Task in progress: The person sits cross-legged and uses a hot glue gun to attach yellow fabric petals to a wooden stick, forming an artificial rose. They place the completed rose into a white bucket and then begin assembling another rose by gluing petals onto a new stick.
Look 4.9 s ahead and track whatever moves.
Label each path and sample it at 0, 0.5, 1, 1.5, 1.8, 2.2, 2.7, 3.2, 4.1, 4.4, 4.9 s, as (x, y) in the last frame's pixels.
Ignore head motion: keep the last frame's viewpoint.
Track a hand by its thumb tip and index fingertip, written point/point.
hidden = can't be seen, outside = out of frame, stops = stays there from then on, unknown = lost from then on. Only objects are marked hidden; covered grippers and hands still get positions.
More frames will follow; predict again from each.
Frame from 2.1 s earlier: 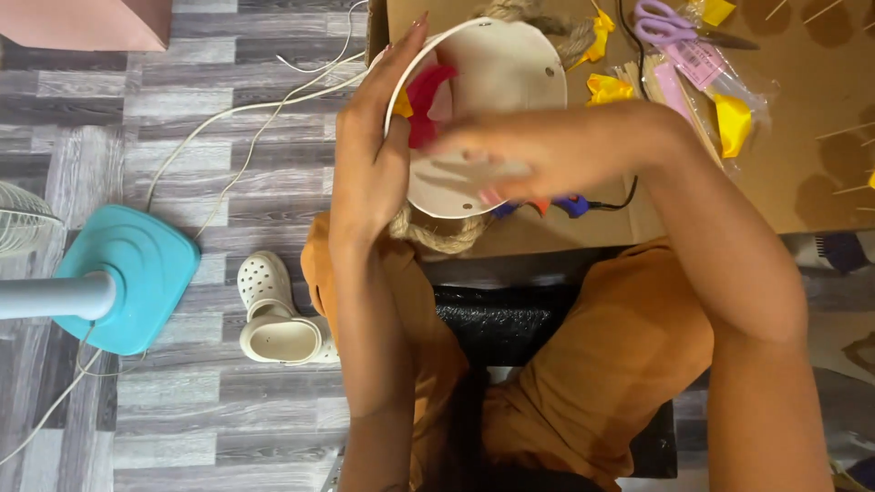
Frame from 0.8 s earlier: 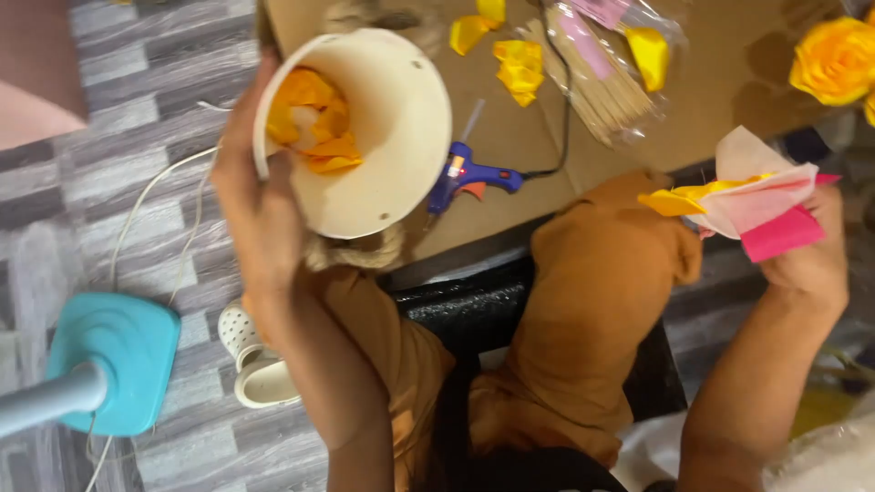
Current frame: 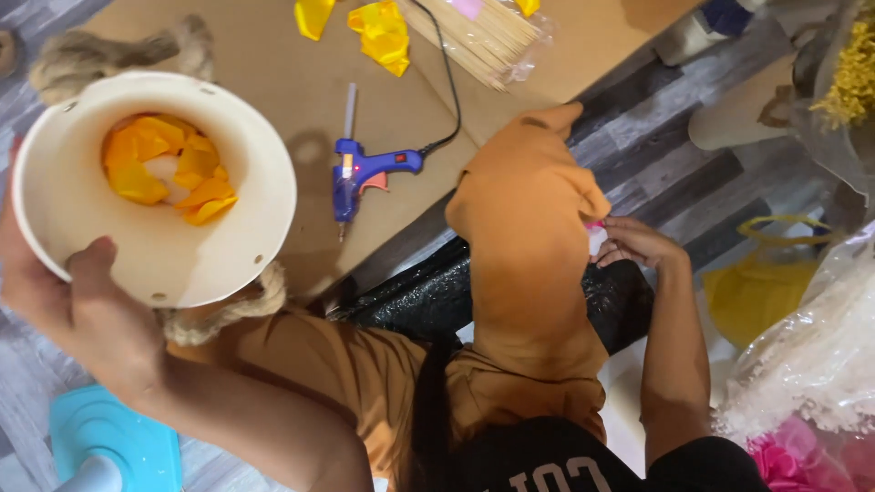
white bucket with rope handles: (155, 189) (189, 194) (193, 191) (198, 192) (196, 193) (195, 192) (186, 206) (181, 212) (171, 221) (173, 217) (197, 203)
pink fabric scrap: (596, 223) (613, 228) (626, 273) stops
white fabric scrap: (596, 241) (610, 221) (611, 236) stops
yellow satin petal: hidden hidden hidden hidden (578, 235) (638, 206) (645, 180) (634, 191) (614, 208) (645, 196) (645, 168)
bunch of yellow satin petals: (167, 167) (195, 156) (199, 154) (204, 154) (204, 155) (206, 154) (195, 164) (188, 162) (179, 168) (180, 167) (196, 167)
left hand: (113, 250)/(39, 168) (123, 240)/(107, 225) (126, 239)/(115, 231) (133, 236)/(121, 221) (133, 235)/(122, 223) (137, 235)/(121, 218) (119, 245)/(111, 243) (114, 250)/(107, 248) (104, 256)/(97, 248) (105, 256)/(98, 251) (137, 247)/(114, 225)
right hand: (598, 227)/(583, 229) (603, 235)/(600, 259) (608, 216)/(606, 208) (573, 229)/(574, 212) (585, 230)/(579, 231) (645, 208)/(645, 197) (652, 186)/(661, 179) (596, 201)/(592, 200) (610, 193)/(616, 195) (648, 178)/(652, 175) (659, 149)/(638, 156)

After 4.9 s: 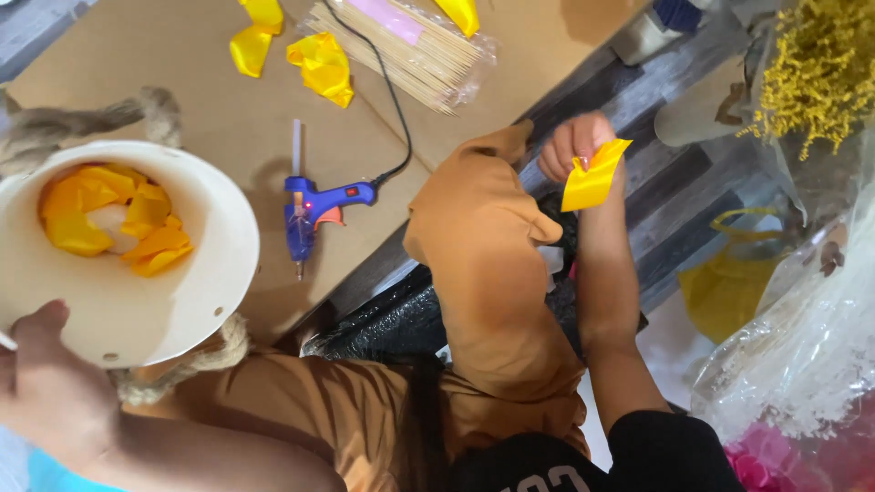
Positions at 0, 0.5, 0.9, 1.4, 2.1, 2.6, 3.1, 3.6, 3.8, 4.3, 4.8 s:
white bucket with rope handles: (126, 253) (78, 240) (37, 264) (76, 249) (26, 264) (3, 255) outside (42, 252) (46, 251) (48, 255) outside
yellow satin petal: (591, 178) (99, 220) hidden hidden hidden hidden hidden hidden hidden hidden hidden
bunch of yellow satin petals: (115, 219) outside outside (54, 275) outside (106, 72) (96, 112) stops
left hand: (56, 309)/(33, 287) (3, 294)/outside outside (23, 317)/outside outside outside outside outside (19, 325)/outside outside outside
right hand: (601, 159)/(584, 166) (102, 201)/(82, 188) (108, 191)/(106, 194) (37, 244)/(20, 235) (119, 179)/(105, 169) outside outside (122, 253)/(127, 254) (131, 252)/(141, 234) (113, 199)/(106, 215) (262, 1)/outside

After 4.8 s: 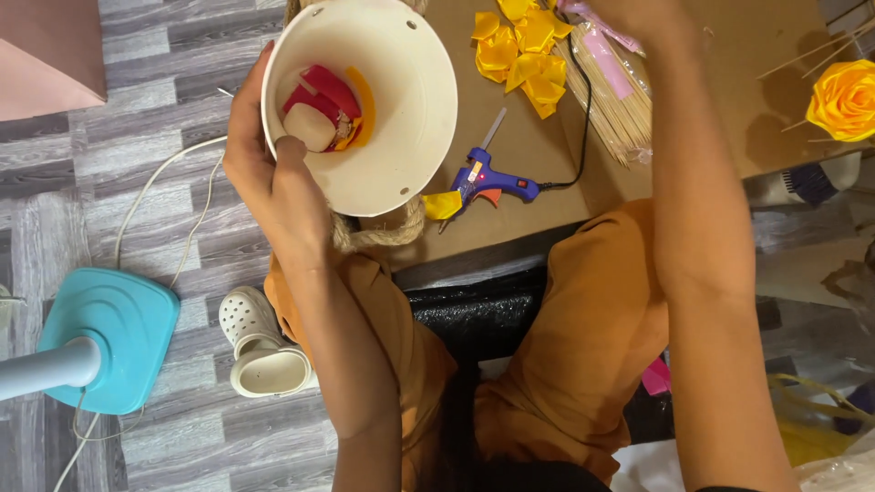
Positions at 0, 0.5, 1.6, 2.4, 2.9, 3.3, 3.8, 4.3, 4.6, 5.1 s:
white bucket with rope handles: (360, 105) (356, 110) (376, 112) (379, 119) (368, 108) (366, 102) (379, 104) (414, 92) (399, 91) (386, 105)
yellow satin petal: (440, 205) (442, 206) hidden hidden (475, 110) stops
yellow ribbon strip: (364, 98) (362, 100) (364, 101) (365, 96) (365, 93) (360, 76) (368, 52) (422, 20) (407, 66) (393, 107)
left hand: (301, 138)/(277, 57) (298, 136)/(272, 52) (307, 150)/(293, 52) (305, 136)/(303, 58) (307, 151)/(283, 53) (305, 149)/(273, 49) (324, 154)/(288, 51) (344, 144)/(300, 50) (350, 133)/(342, 63) (324, 145)/(311, 65)
right hand: (558, 24)/(564, 22) (422, 201)/(412, 173) (417, 100)/(412, 108) (392, 119)/(370, 126) (538, 9)/outside (440, 57)/(477, 67) (430, 36)/(483, 44) unknown

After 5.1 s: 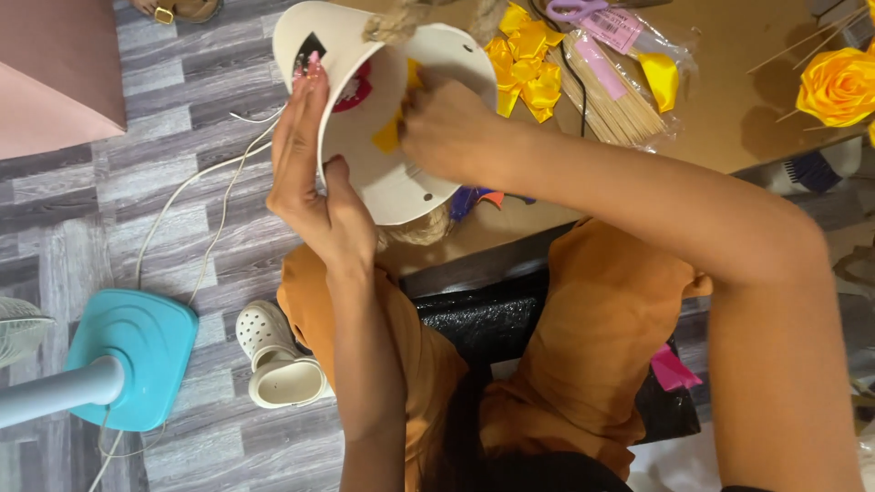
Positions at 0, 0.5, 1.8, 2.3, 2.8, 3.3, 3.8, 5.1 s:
white bucket with rope handles: (390, 115) (347, 107) (872, 290) (805, 254) (791, 250) (748, 292) (767, 292) (746, 240)
yellow ribbon strip: (396, 120) (459, 170) (442, 69) stops
left hand: (334, 154)/(321, 82) (304, 161)/(242, 74) (471, 142)/(480, 133) (347, 185)/(345, 182) (328, 321)/(273, 292) (320, 316)/(263, 284) (305, 263)/(281, 244) (448, 112)/(440, 127)
right hand: (422, 139)/(417, 136) (483, 156)/(471, 154) outside (823, 301)/(842, 311) (828, 298)/(839, 311) (776, 300)/(786, 319) (791, 327)/(808, 342) (632, 175)/(643, 176)

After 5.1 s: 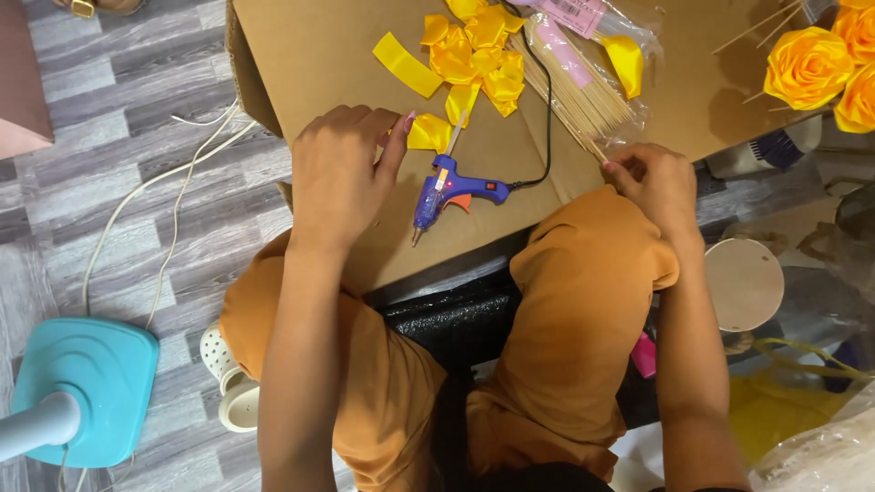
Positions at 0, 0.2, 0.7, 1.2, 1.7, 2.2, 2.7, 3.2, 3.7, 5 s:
blue hot glue gun: (451, 190) (451, 190) (451, 190) (451, 190) (451, 190) (451, 190) (451, 190) (451, 190) (444, 188) (533, 92)
wooden stick: (588, 142) (626, 168) (406, 114) (330, 99) (362, 103) (384, 70) (394, 78) (355, 70) (319, 75) (332, 103)
folded yellow satin petal: (462, 102) (462, 102) (462, 102) (462, 102) (459, 105) (451, 89) (446, 120) (415, 100) (391, 94) (415, 151)
left hand: (406, 123)/(398, 138) (407, 120)/(400, 136) (390, 100)/(437, 81) (327, 81)/(386, 92) (371, 90)/(415, 97) (416, 100)/(417, 93) (426, 116)/(431, 118) (400, 106)/(402, 105) (373, 96)/(375, 96) (392, 137)/(397, 158)
right hand: (606, 169)/(617, 169) (668, 209)/(676, 212) (504, 198)/(510, 193) (479, 92)/(442, 93) (471, 99)/(460, 93) (456, 86)/(460, 73) (449, 115)/(445, 103) (463, 138)/(478, 125) (456, 211)/(472, 181) (533, 116)/(577, 114)

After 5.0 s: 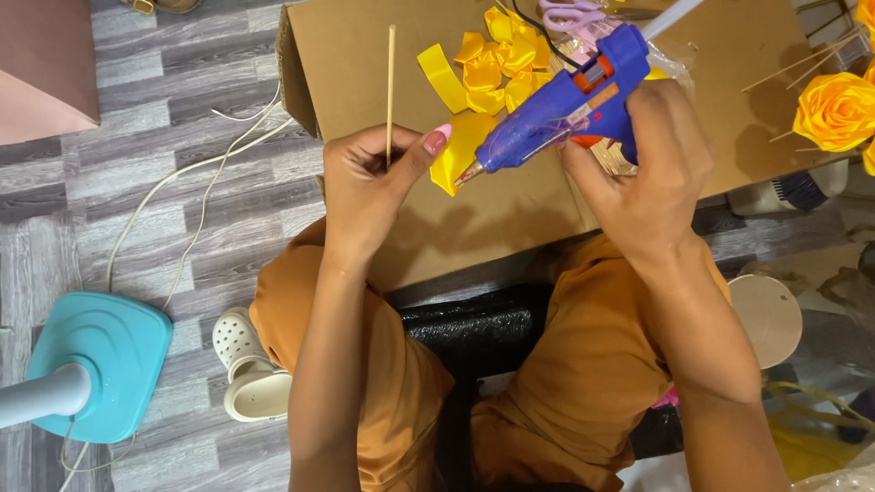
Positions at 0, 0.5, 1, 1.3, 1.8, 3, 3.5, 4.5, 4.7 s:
blue hot glue gun: (574, 107) (565, 113) (560, 116) (563, 115) (580, 107) (622, 80) (627, 75) (441, 205) (471, 195)
wooden stick: (390, 98) (395, 99) (392, 101) (391, 98) (387, 99) (383, 100) (381, 100) (394, 128) (395, 120)
folded yellow satin petal: (461, 150) (461, 154) (459, 152) (459, 151) (460, 151) (461, 156) (461, 157) (483, 174) (469, 160)
left hand: (441, 135)/(442, 155) (448, 140)/(445, 159) (445, 138)/(445, 160) (445, 141)/(445, 156) (440, 141)/(442, 153) (440, 144)/(439, 156) (440, 146)/(438, 157) (460, 165)/(462, 155) (449, 154)/(449, 142)
right hand: (574, 128)/(618, 128) (569, 135)/(610, 120) (565, 131)/(609, 117) (567, 125)/(609, 110) (580, 119)/(624, 95) (605, 100)/(653, 82) (604, 99)/(656, 69) (453, 195)/(465, 178) (465, 171)/(473, 134)

